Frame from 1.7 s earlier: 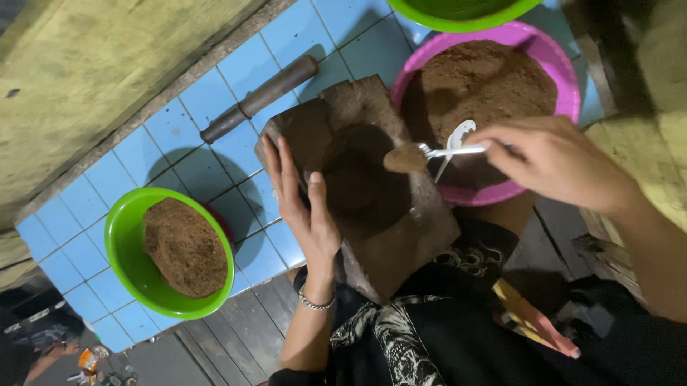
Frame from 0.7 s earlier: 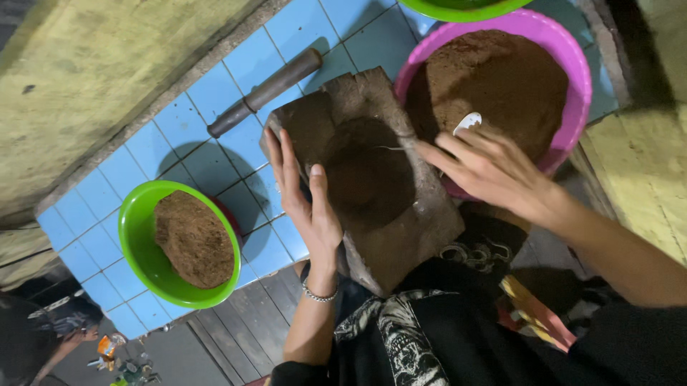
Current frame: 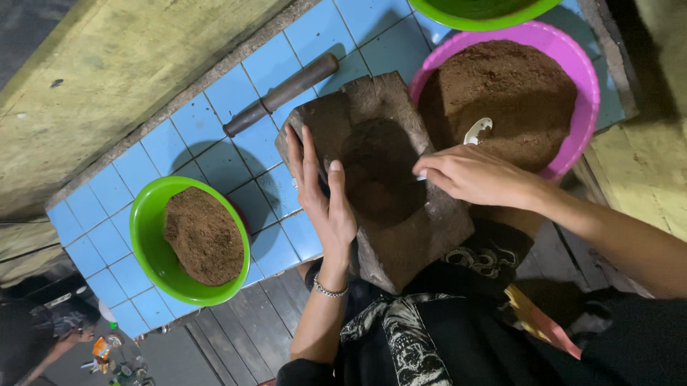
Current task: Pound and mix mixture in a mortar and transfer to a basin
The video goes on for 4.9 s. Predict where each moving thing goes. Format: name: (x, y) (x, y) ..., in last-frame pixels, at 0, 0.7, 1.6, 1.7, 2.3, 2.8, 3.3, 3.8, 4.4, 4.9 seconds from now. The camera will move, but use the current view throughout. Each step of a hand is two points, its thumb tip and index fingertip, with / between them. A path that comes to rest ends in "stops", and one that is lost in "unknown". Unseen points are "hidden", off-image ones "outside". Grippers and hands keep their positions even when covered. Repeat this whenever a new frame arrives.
metal spoon: (420, 177) (457, 152) (480, 131) (430, 142) (398, 143) (395, 139) (395, 148) (405, 153) (420, 170) (416, 173)
right hand: (429, 174)/(411, 166) (503, 152)/(485, 145) (534, 143)/(523, 136) (472, 145)/(464, 141) (434, 140)/(405, 133) (427, 149)/(403, 138) (415, 148)/(399, 145) (422, 153)/(404, 149) (450, 177)/(430, 163) (434, 170)/(418, 162)

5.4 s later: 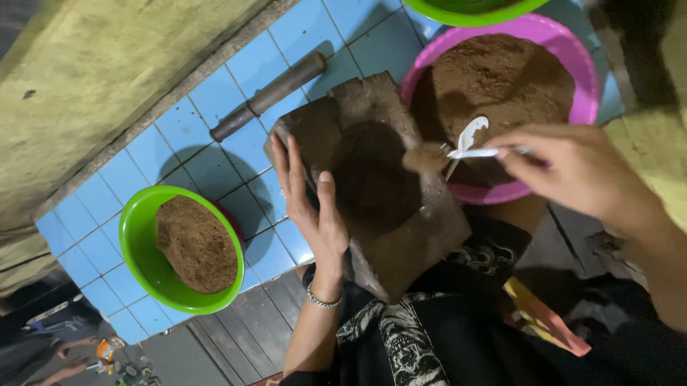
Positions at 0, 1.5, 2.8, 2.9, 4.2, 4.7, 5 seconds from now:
metal spoon: (464, 153) (408, 186) (438, 169) (429, 162) (412, 173) (415, 179) (444, 165)
right hand: (508, 156)/(492, 146) (417, 206)/(409, 192) (488, 169)/(462, 151) (487, 152)/(449, 143) (428, 173)/(413, 161) (430, 179)/(419, 170) (474, 165)/(465, 157)

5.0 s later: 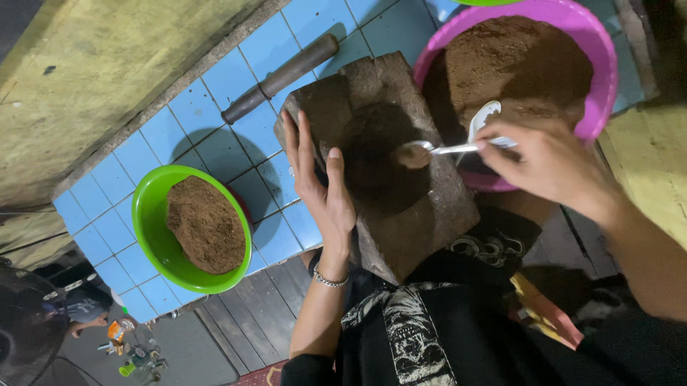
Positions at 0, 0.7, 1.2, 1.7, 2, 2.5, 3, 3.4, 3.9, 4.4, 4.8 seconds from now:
metal spoon: (453, 149) (550, 97) (428, 159) (412, 141) (403, 135) (415, 133) (424, 152) (427, 161) (495, 143) (564, 112) (429, 187)
right hand: (484, 149)/(474, 141) (608, 114)/(611, 106) (453, 173)/(438, 157) (427, 155)/(419, 142) (432, 135)/(407, 130) (446, 133)/(418, 132) (451, 166)/(438, 154) (439, 160)/(431, 150) (534, 145)/(521, 138) (612, 122)/(605, 129) (457, 196)/(443, 189)

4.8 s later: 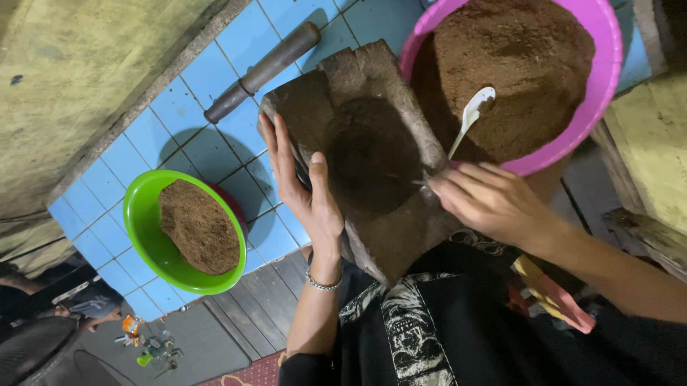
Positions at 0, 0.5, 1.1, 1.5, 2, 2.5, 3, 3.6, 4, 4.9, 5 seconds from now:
metal spoon: (420, 182) (408, 165) (395, 127) (394, 117) (393, 124) (415, 168) (410, 150) (412, 145) (395, 163) (386, 118) (394, 119)
right hand: (449, 191)/(435, 184) (422, 170)/(415, 160) (422, 130)/(414, 122) (411, 124)/(393, 119) (419, 129)/(407, 119) (450, 165)/(442, 162) (425, 156)/(417, 149) (430, 146)/(426, 139) (404, 164)/(402, 154) (417, 114)/(399, 109) (420, 117)/(398, 116)

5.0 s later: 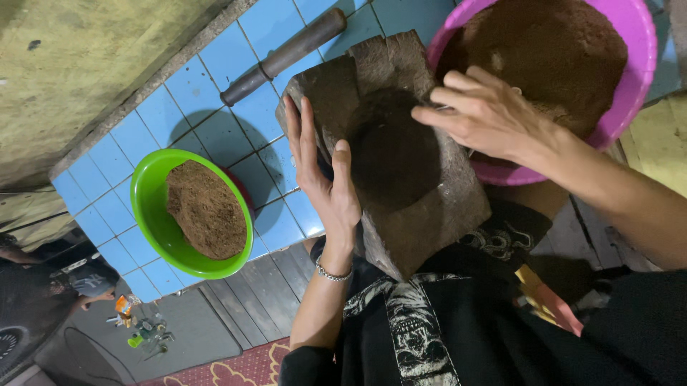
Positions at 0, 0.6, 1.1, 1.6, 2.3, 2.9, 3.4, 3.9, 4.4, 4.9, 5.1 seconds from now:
metal spoon: (414, 114) (433, 147) (510, 108) (539, 71) (422, 164) (433, 141) (419, 123) (423, 128) (436, 145) (593, 94) (594, 99)
right hand: (441, 113)/(419, 111) (455, 149)/(439, 133) (550, 114)/(540, 102) (582, 74)/(576, 76) (440, 169)/(432, 159) (455, 154)/(460, 152) (439, 131)/(433, 126) (442, 128)/(433, 120) (461, 139)/(455, 137) (658, 106)/(647, 109) (650, 122)/(643, 128)

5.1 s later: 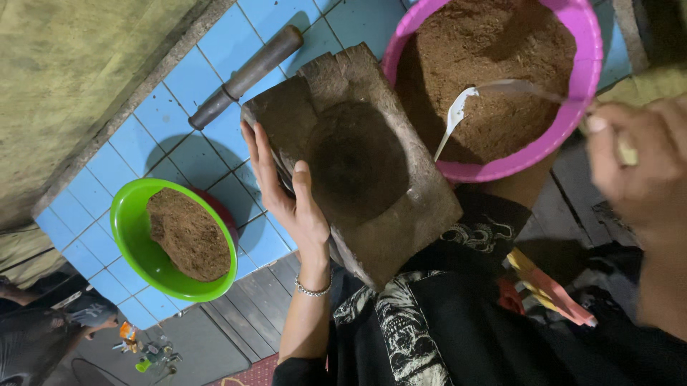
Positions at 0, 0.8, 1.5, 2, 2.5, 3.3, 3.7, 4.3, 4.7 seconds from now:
metal spoon: (545, 94) (399, 138) (386, 133) (399, 159) (399, 162) (471, 133) (391, 155) (385, 132) (391, 154)
right hand: (599, 113)/(594, 119) (414, 155)/(412, 146) (410, 136)/(399, 128) (410, 167)/(406, 156) (415, 160)/(403, 150) (521, 143)/(511, 150) (406, 161)/(400, 153) (410, 143)/(402, 133) (404, 159)/(397, 150)

